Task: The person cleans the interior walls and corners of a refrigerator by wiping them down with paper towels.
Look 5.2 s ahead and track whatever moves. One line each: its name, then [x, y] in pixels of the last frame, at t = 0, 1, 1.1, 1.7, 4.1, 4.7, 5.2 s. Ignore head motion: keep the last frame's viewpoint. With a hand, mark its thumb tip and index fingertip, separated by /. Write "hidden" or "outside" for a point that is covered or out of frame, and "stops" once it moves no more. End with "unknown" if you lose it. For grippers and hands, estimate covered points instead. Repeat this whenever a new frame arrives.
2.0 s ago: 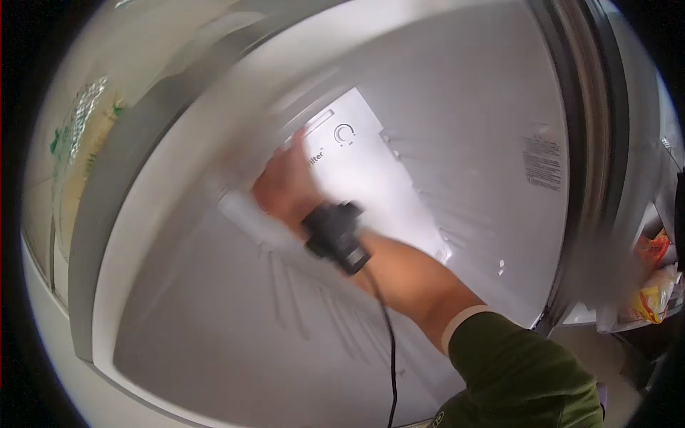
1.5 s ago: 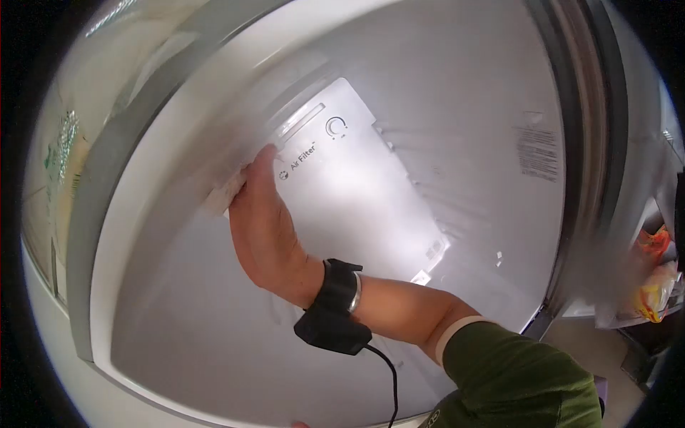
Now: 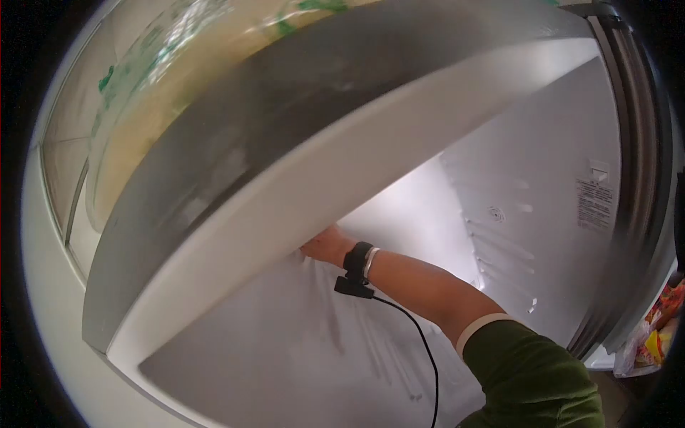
crumpled white paper towel: hidden hidden hidden hidden [423, 118] [299, 175] [258, 222]

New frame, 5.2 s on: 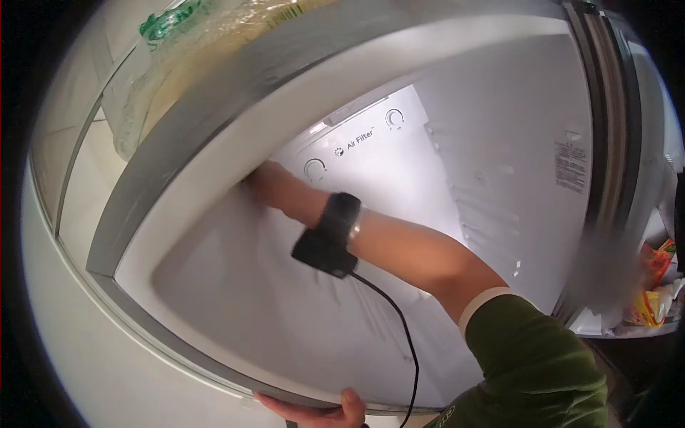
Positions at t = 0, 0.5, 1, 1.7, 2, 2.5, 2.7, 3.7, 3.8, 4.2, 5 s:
crumpled white paper towel: [264, 167] [165, 311] [445, 76] [471, 122] [464, 58] [422, 93] [409, 105] [329, 184] [325, 198] [399, 149] [340, 184]
right hand: [247, 182]/[249, 183] [212, 393]/[155, 335] [445, 90]/[435, 23] [478, 121]/[486, 109] [460, 76]/[458, 61] unknown

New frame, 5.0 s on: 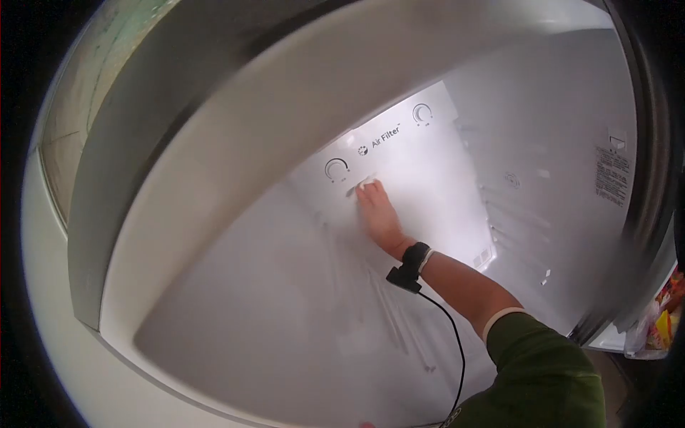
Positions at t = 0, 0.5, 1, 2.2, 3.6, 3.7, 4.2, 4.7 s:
crumpled white paper towel: [364, 185] [334, 226] [340, 300] [336, 227] [394, 338] [397, 345] [379, 279] [418, 365]
right hand: [358, 204]/[357, 191] [345, 243]/[332, 230] [365, 305]/[344, 309] [347, 240]/[341, 229] [399, 333]/[394, 326] [403, 340]/[395, 331] [381, 284]/[379, 273] [424, 359]/[411, 348]

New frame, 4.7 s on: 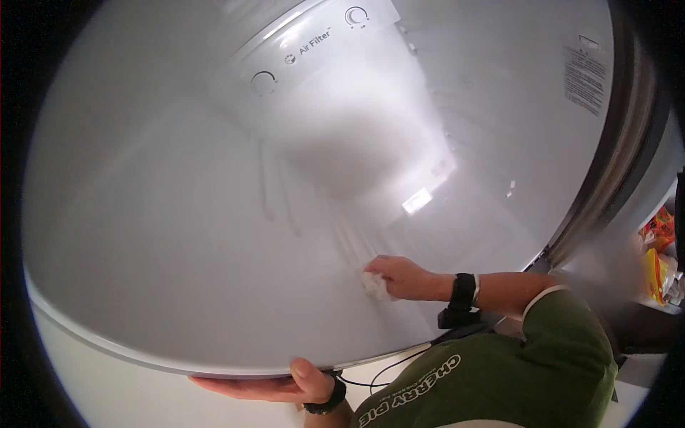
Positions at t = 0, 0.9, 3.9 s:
crumpled white paper towel: [376, 285] [214, 254] hidden
right hand: [382, 277]/[365, 266] [242, 260]/[207, 229] unknown

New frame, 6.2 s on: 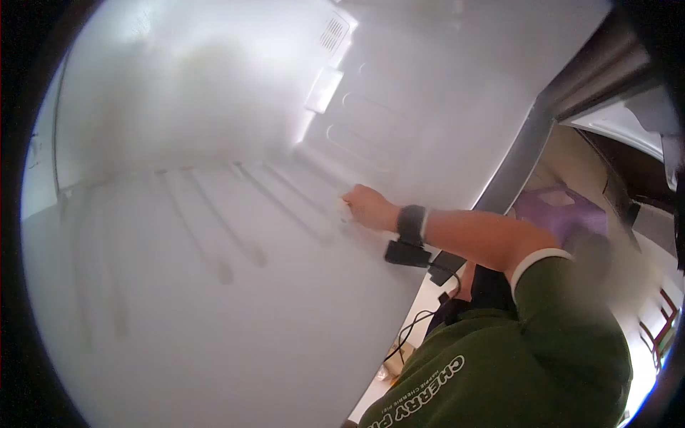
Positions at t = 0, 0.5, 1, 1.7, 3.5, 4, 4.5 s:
crumpled white paper towel: hidden hidden [298, 124] [302, 102] hidden hidden [547, 227]

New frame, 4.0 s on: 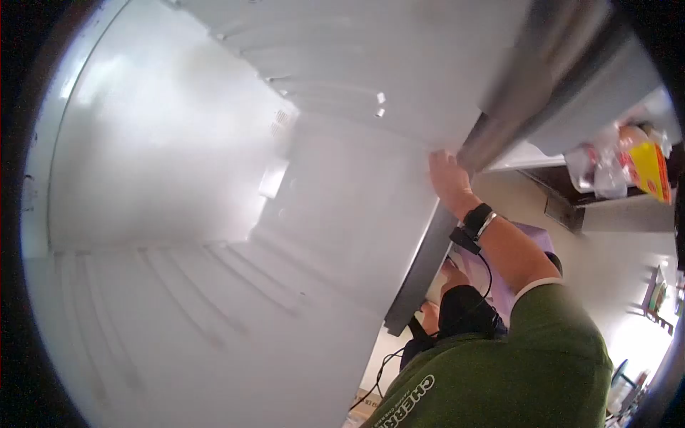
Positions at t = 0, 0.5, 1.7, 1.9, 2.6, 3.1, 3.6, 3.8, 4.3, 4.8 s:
crumpled white paper towel: hidden [470, 261] [574, 268] [591, 248] [536, 168] [506, 182] [520, 193] [503, 203] [408, 157] [104, 215]

